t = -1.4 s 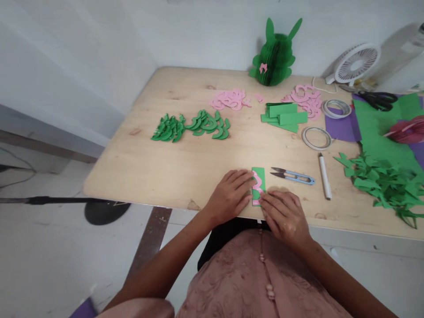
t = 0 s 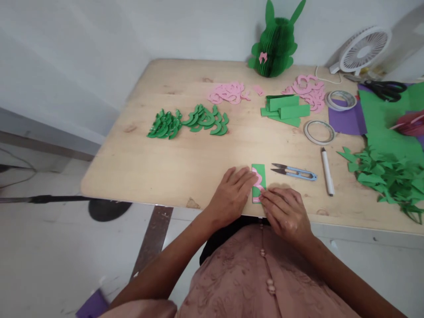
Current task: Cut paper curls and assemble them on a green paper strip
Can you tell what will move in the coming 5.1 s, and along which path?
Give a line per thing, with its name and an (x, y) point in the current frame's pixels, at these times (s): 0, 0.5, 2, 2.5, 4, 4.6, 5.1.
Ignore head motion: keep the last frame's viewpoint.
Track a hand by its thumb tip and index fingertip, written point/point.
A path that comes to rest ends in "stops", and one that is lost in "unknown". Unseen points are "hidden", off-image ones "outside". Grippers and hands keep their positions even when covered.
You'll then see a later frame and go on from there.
left hand: (247, 192)/(258, 181) (250, 195)/(257, 182) (255, 197)/(258, 181) (255, 198)/(258, 182) (254, 199)/(259, 189) stops
right hand: (266, 208)/(257, 200) (266, 208)/(257, 201) (267, 207)/(258, 200) (267, 208)/(260, 200) (269, 210)/(258, 200) (327, 179)/(322, 171) (329, 168)/(323, 171)

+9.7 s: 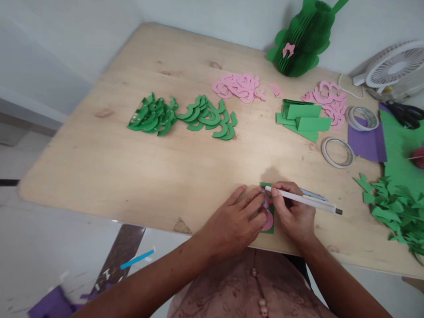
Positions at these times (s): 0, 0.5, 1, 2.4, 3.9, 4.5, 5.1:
white pen: (302, 200) (303, 201) (304, 201) (307, 205) (305, 210) stops
right hand: (273, 191)/(272, 192) (274, 191)/(272, 192) (274, 191)/(273, 192) (278, 195)/(276, 197) (277, 199)/(275, 200) stops

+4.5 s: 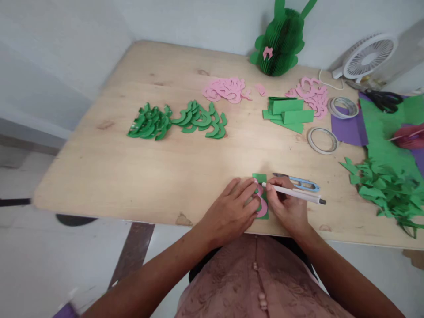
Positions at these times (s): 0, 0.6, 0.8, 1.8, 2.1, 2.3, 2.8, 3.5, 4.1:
white pen: (293, 193) (293, 193) (293, 193) (299, 201) (299, 201) (299, 200) (299, 203) (299, 206) (298, 206)
left hand: (256, 213)/(259, 202) (255, 213)/(260, 202) (256, 214)/(259, 203) (256, 213)/(260, 202) (257, 213)/(263, 197) stops
right hand: (269, 186)/(267, 189) (269, 186)/(267, 189) (269, 187)/(268, 190) (274, 193)/(272, 195) (274, 193)/(272, 196) (274, 193)/(272, 195) (274, 194)/(272, 196) (273, 196)/(272, 198) (274, 197)/(272, 199)

